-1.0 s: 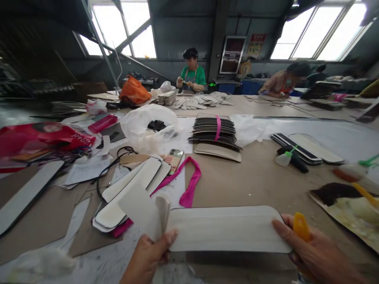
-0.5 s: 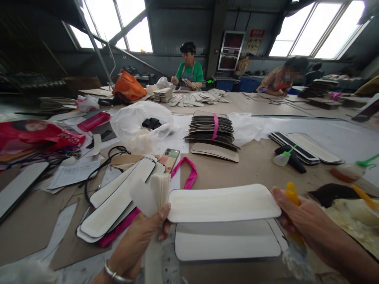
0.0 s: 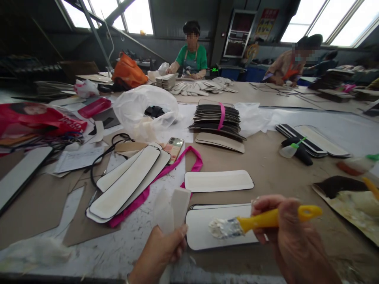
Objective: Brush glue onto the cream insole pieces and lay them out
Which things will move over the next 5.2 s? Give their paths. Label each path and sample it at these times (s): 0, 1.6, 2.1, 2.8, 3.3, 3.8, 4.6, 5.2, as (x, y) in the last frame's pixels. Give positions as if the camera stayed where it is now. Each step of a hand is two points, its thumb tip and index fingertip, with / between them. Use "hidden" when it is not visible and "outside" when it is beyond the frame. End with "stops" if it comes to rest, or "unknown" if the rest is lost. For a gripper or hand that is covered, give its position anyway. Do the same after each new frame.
yellow-handled glue brush: (261, 221) (316, 232) (345, 263) (257, 277) (269, 253) (277, 235) (217, 222) (210, 213)
bundle of thin white strips: (176, 215) hidden (182, 222) (203, 258) (213, 257) (173, 248) (178, 223) (178, 217)
thin translucent white strip: hidden hidden (161, 214) (211, 220) (259, 256) (254, 235) (242, 249) (236, 240)
right hand: (284, 200)/(257, 208) (313, 226)/(310, 227) (320, 243)/(298, 244) (234, 255)/(228, 249) (236, 241)/(232, 240) (247, 239)/(273, 264) (210, 231)/(214, 237) (205, 222)/(211, 228)

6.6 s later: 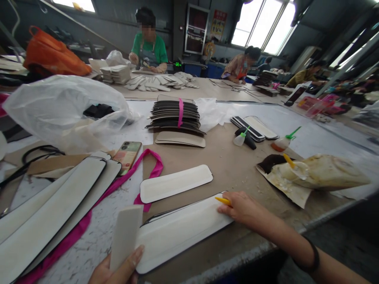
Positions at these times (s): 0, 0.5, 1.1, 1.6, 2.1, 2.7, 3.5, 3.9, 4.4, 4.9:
yellow-handled glue brush: (225, 202) (226, 203) (262, 224) (263, 219) (241, 175) (201, 223) (239, 209) (249, 209) (234, 232) (218, 240)
bundle of thin white strips: hidden hidden (118, 253) (109, 273) (109, 220) (133, 233) (134, 233) (131, 234) (131, 235) (126, 237)
cream insole piece with dark edge: (184, 231) (184, 231) (196, 234) (203, 238) (187, 186) (177, 188) stops
thin translucent white strip: (185, 236) (185, 235) (196, 240) (202, 246) (184, 190) hidden hidden hidden hidden hidden
right hand: (221, 207)/(225, 208) (221, 206)/(226, 206) (235, 209)/(246, 223) (241, 215)/(250, 235) (224, 169)/(236, 186) (210, 201)/(196, 217) (226, 205)/(229, 207) (239, 204)/(237, 204) (224, 230)/(218, 227) (206, 233)/(203, 235)

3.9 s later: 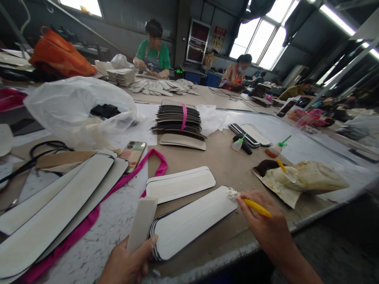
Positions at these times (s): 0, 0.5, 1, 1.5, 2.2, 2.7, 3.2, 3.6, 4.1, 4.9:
yellow-handled glue brush: (249, 203) (236, 223) (223, 227) (188, 241) (200, 238) (192, 226) (185, 218) (173, 213) (172, 216) (226, 196)
bundle of thin white strips: (142, 226) (142, 225) (138, 226) (143, 246) (151, 248) outside outside outside (161, 281) (161, 281)
thin translucent white strip: hidden hidden hidden (163, 228) (182, 222) (193, 231) (204, 240) (193, 229) (197, 230) (196, 220)
left hand: (159, 232)/(149, 255) (160, 232)/(149, 256) (153, 228)/(146, 245) (169, 248)/(171, 268) (179, 248)/(176, 263) unknown
right hand: (240, 199)/(238, 199) (227, 221)/(221, 219) (214, 220)/(210, 223) (165, 249)/(168, 249) (181, 232)/(186, 251) unknown

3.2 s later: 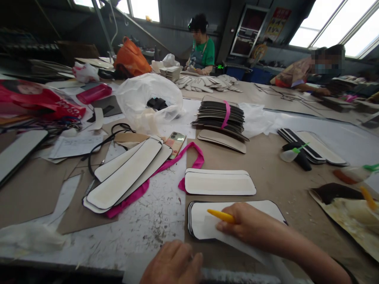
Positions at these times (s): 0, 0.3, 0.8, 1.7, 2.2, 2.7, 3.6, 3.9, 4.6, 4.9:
yellow-handled glue brush: (225, 217) (211, 208) (208, 210) (271, 210) (274, 211) (297, 217) (323, 232) (322, 239) (298, 205) (320, 194)
bundle of thin white strips: (137, 268) (163, 267) (197, 265) (197, 265) (197, 265) (197, 265) (167, 218) (171, 221) (175, 190) (169, 185)
cream insole piece with dark edge: (237, 219) (237, 219) (237, 219) (237, 219) (237, 219) (237, 219) (243, 222) (236, 229) (228, 198) (226, 188)
thin translucent white strip: (249, 248) (233, 232) (235, 235) (233, 223) (232, 223) (236, 223) (244, 226) (237, 233) (229, 201) hidden
left hand: (194, 258)/(201, 255) (191, 251)/(196, 242) (192, 241)/(199, 230) unknown
right hand: (219, 224)/(229, 234) (209, 217)/(217, 223) (208, 218)/(213, 221) (267, 211)/(273, 216) (273, 211)/(279, 215) (290, 212)/(282, 214) (290, 217)/(298, 230) (291, 221)/(290, 231) (278, 193)/(284, 213) (295, 177)/(292, 190)

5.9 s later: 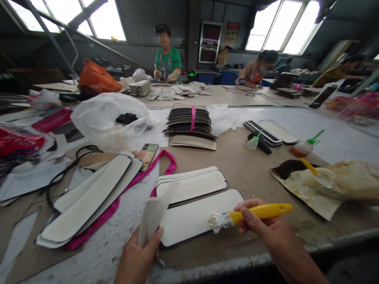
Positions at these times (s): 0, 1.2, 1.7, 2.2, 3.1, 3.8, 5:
yellow-handled glue brush: (250, 214) (350, 173) (309, 186) (260, 202) (198, 219) (245, 206) (216, 240)
right hand: (242, 207)/(239, 210) (340, 173)/(338, 174) unknown

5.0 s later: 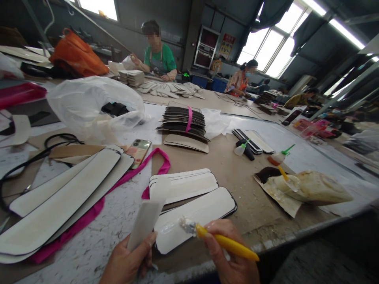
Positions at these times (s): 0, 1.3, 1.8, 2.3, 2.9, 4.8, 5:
yellow-handled glue brush: (218, 239) (247, 220) (212, 227) (195, 216) (181, 212) (235, 194) (244, 192)
bundle of thin white strips: (143, 226) (142, 227) (174, 256) outside outside stops
thin translucent white strip: hidden hidden (198, 204) (206, 236) (200, 230) (195, 221) (202, 217)
left hand: (159, 230)/(150, 252) (150, 232)/(151, 239) (182, 259)/(180, 272) outside (149, 263)/(155, 270) unknown
right hand: (214, 234)/(209, 231) (234, 212)/(227, 210) (200, 219)/(200, 223) (186, 228)/(200, 228) (182, 222)/(189, 223) (233, 194)/(227, 189) (231, 192)/(230, 189)

